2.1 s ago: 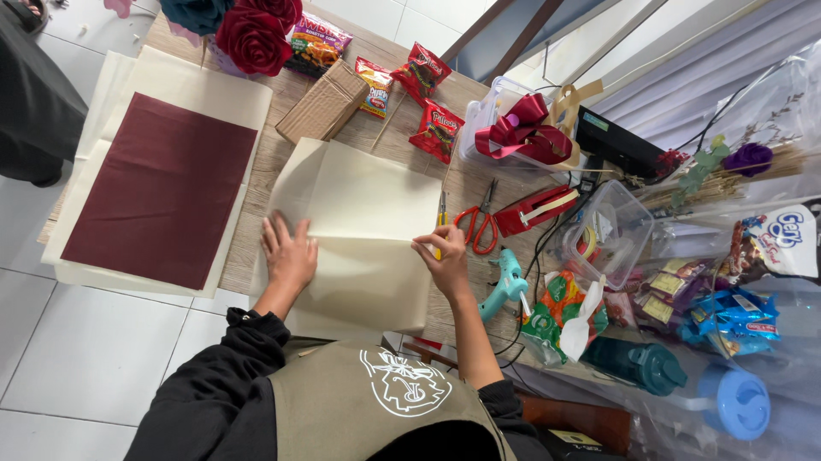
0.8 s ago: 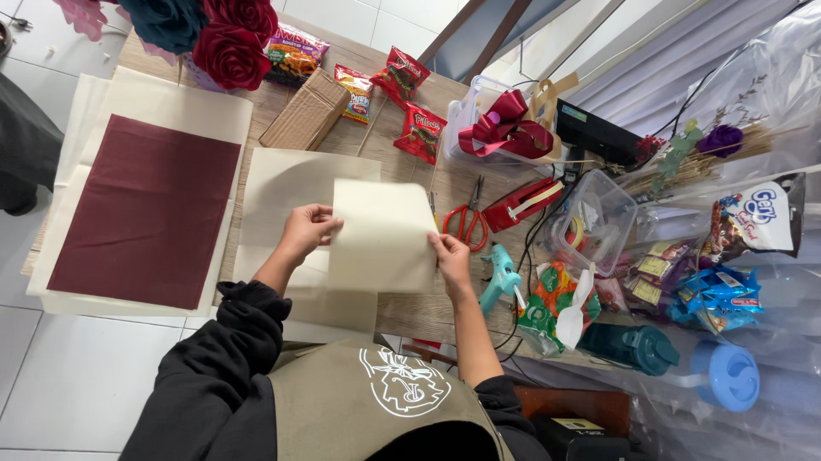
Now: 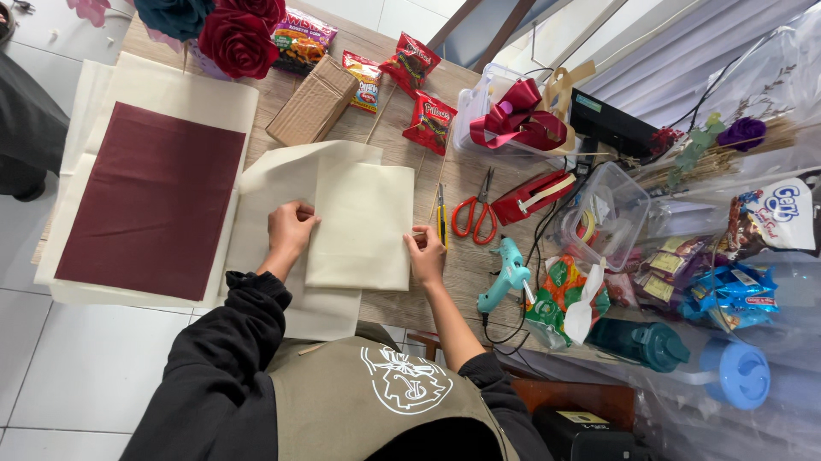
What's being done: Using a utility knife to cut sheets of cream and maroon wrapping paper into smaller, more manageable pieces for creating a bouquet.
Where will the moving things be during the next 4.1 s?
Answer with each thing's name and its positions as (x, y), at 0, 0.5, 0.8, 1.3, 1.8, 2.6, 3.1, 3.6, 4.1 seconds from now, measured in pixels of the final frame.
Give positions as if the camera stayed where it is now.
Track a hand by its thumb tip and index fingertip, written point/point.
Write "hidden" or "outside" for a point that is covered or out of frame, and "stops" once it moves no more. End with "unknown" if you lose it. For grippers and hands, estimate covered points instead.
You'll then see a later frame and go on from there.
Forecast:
folded cream wrapping paper: (362, 225) (355, 222) (353, 214) (350, 216) (348, 218) (345, 183) stops
yellow utility knife: (441, 218) (441, 218) (441, 218) (441, 218) (441, 218) (456, 220) (451, 255) stops
left hand: (316, 218)/(311, 211) (309, 219)/(303, 208) (366, 255)/(378, 229) (383, 279)/(383, 235) (382, 279)/(381, 233) (384, 237)/(381, 197) (391, 229)/(386, 197) (396, 229)/(385, 197) (400, 229)/(385, 197)
right hand: (406, 235)/(413, 230) (395, 240)/(400, 229) (395, 248)/(400, 229) (400, 251)/(403, 194) (399, 233)/(401, 167) (438, 240)/(444, 236) (427, 274)/(434, 266) (422, 278)/(421, 274) (419, 277)/(419, 273)

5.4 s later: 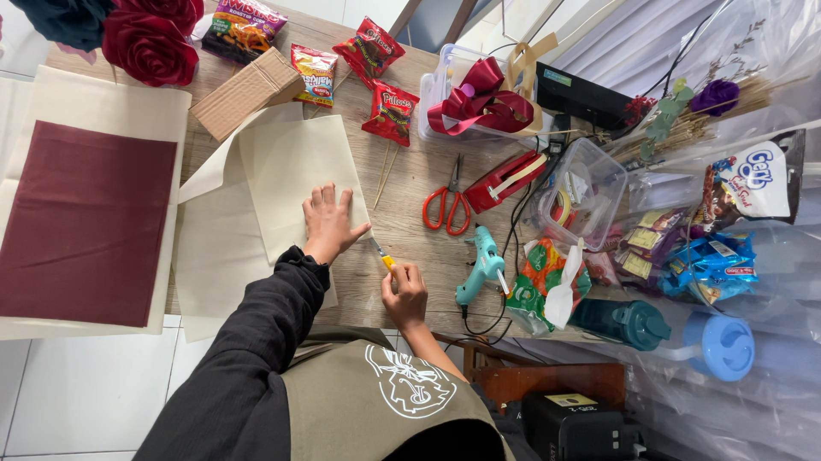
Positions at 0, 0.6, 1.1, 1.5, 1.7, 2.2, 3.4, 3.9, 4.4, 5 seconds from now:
folded cream wrapping paper: (304, 181) (305, 179) (305, 179) (304, 180) (303, 180) (305, 180) (309, 188) (310, 189) (312, 198) (311, 198)
yellow utility knife: (386, 260) (380, 255) (381, 257) (381, 256) (382, 256) (382, 254) (382, 251) (382, 249) (380, 259) (377, 239)
left hand: (367, 227)/(349, 195) (368, 229)/(348, 195) (363, 228)/(359, 201) (363, 230)/(359, 200) (364, 231)/(359, 199) (364, 232)/(359, 199) (366, 240)/(364, 208) (366, 239)/(364, 207) (364, 251)/(359, 214) (364, 252)/(359, 214)
right hand: (393, 276)/(391, 273) (381, 268)/(382, 266) (382, 267)/(380, 256) (382, 266)/(379, 255) (383, 266)/(380, 256) (382, 264)/(378, 253) (382, 260)/(380, 250) (381, 255)/(378, 243) (379, 265)/(377, 254) (376, 246)/(375, 233)

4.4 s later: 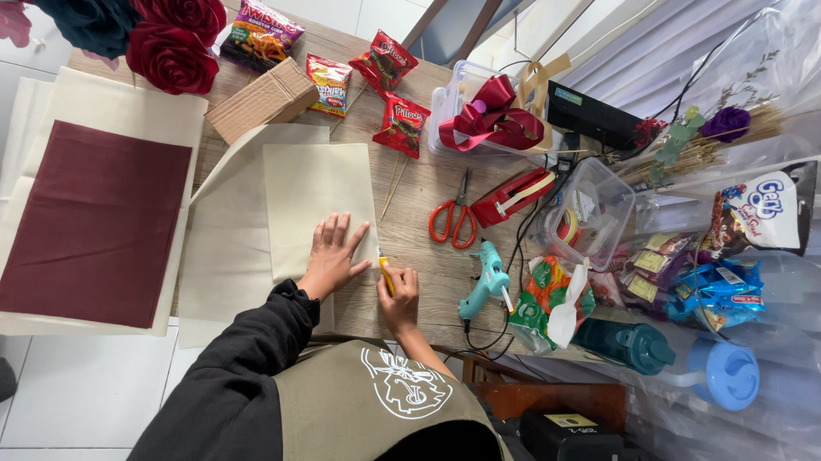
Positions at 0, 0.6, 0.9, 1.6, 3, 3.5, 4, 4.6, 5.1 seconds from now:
yellow utility knife: (386, 271) (383, 251) (382, 255) (382, 250) (380, 237) (380, 227) (380, 213) (378, 201) (378, 189)
left hand: (369, 262)/(367, 225) (370, 263)/(367, 225) (368, 272)/(367, 229) (367, 276)/(366, 215) (357, 254)/(366, 206) (358, 255)/(366, 199) (356, 255)/(364, 190) stops
right hand: (384, 277)/(383, 266) (383, 258)/(382, 245) (382, 264)/(381, 253) (383, 258)/(381, 246) (381, 248)/(380, 236) (381, 238)/(379, 225) (381, 226)/(378, 215) (380, 213)/(378, 202) (380, 203)/(378, 193)

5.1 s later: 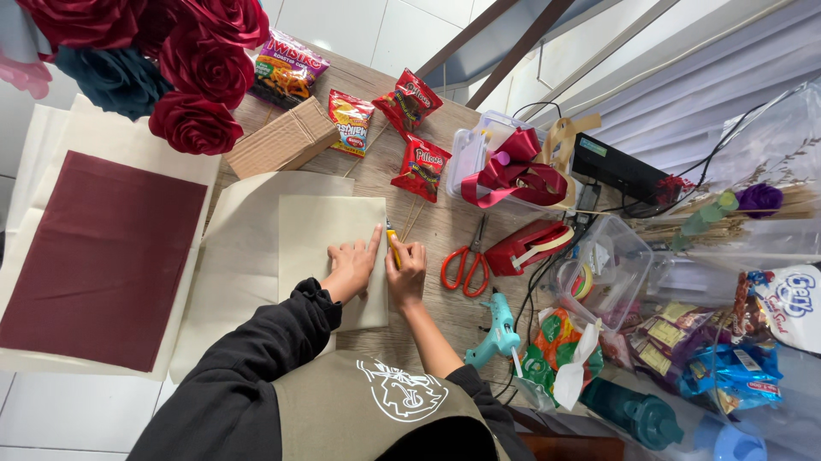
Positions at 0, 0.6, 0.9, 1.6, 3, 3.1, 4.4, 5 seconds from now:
folded cream wrapping paper: (331, 248) (328, 240) (330, 239) (344, 288) outside outside outside outside
maroon wrapping paper: (105, 259) (105, 259) (105, 259) (105, 259) (105, 259) (105, 259) (105, 259) (100, 229)
yellow utility knife: (393, 242) (393, 227) (392, 223) (424, 266) (420, 275) stops
left hand: (364, 299)/(379, 228) (363, 299)/(378, 229) (364, 298)/(378, 228) (362, 300)/(376, 236) (312, 304)/(290, 268) (302, 304)/(288, 271) (149, 389)/(101, 376) (130, 370)/(109, 373)
right hand: (393, 250)/(392, 240) (392, 237)/(391, 224) (392, 232)/(391, 220) (421, 266)/(428, 263) (381, 299)/(396, 285) (392, 291)/(399, 281) (200, 291)/(210, 277) (219, 287)/(235, 270)

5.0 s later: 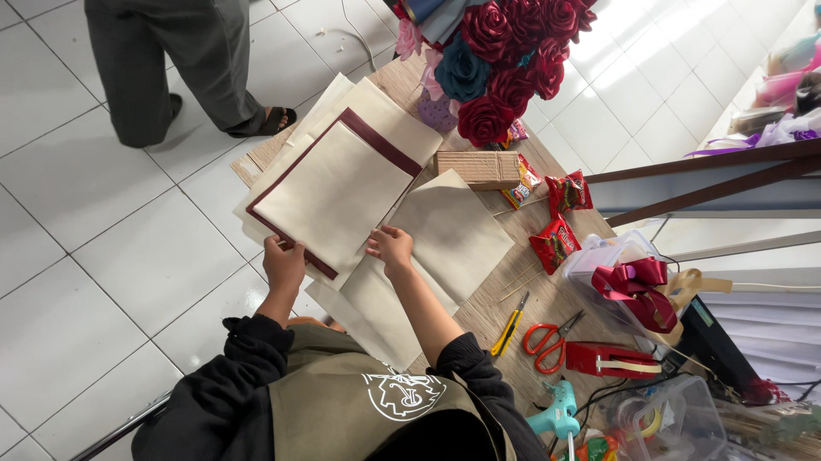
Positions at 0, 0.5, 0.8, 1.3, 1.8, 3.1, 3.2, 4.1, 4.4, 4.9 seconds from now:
folded cream wrapping paper: (335, 195) (377, 207) (496, 276) (513, 297) (513, 297) (513, 297) (513, 297) (513, 297) (513, 297) (494, 311)
cream wrapping paper sheet: (427, 262) (427, 262) (427, 262) (426, 254) (453, 316) (495, 331) (484, 297) (340, 175) (298, 152) (298, 152)
maroon wrapping paper: (381, 142) (419, 135) (538, 221) (523, 254) (523, 254) (523, 254) (523, 254) (523, 254) (523, 254) (521, 261)
left hand: (299, 244)/(279, 239) (342, 270)/(327, 257) (400, 302)/(408, 292) (400, 317)/(418, 310) (489, 303)/(486, 302) (493, 294)/(503, 288) (451, 257)/(452, 252) (333, 208)/(327, 180) (427, 299)/(430, 271) (452, 306)/(449, 275)
right hand: (373, 231)/(383, 229) (413, 246)/(415, 226) (512, 314)/(520, 301) (422, 345)/(446, 318) (458, 334)/(504, 309) (504, 334)/(511, 315) (518, 348)/(525, 319) (408, 224)/(427, 199) (495, 313)/(526, 310) (504, 333)/(518, 331)

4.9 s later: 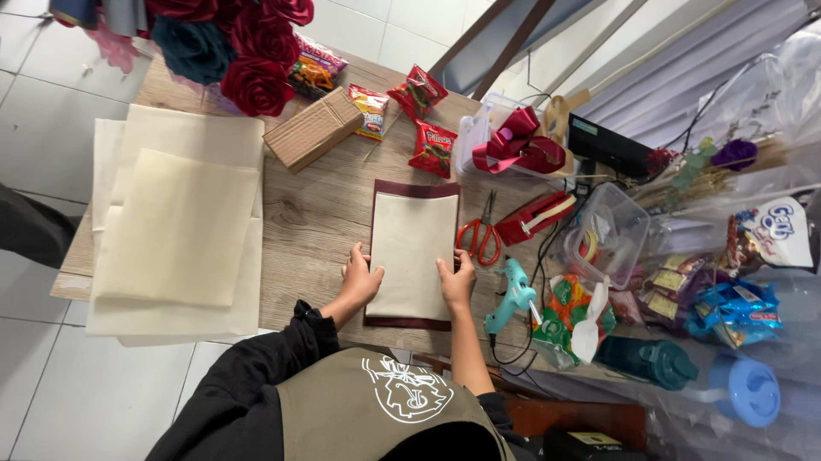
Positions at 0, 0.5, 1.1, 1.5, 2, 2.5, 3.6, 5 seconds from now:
folded cream wrapping paper: (412, 256) (381, 244) (223, 231) (209, 235) stops
maroon wrapping paper: (416, 190) (390, 170) (219, 156) stops
yellow utility knife: (457, 262) (457, 262) (457, 262) (457, 262) (448, 235) (448, 241) (461, 212) (461, 212)
teal glue gun: (516, 293) (516, 293) (516, 293) (516, 293) (516, 293) (516, 293) (516, 293) (552, 308)
left hand: (380, 271)/(361, 245) (331, 256)/(331, 244) (167, 252)/(141, 230) (352, 283)/(356, 262) (411, 304)/(422, 277) (416, 301)/(425, 278) (430, 293)/(438, 282) (448, 306)/(453, 301)
right hand: (438, 262)/(449, 253) (402, 258)/(409, 250) (270, 243)/(277, 222) (405, 260)/(410, 243) (434, 261)/(442, 242) (433, 261)/(441, 261) (503, 315)/(528, 321) (559, 313)/(534, 310)

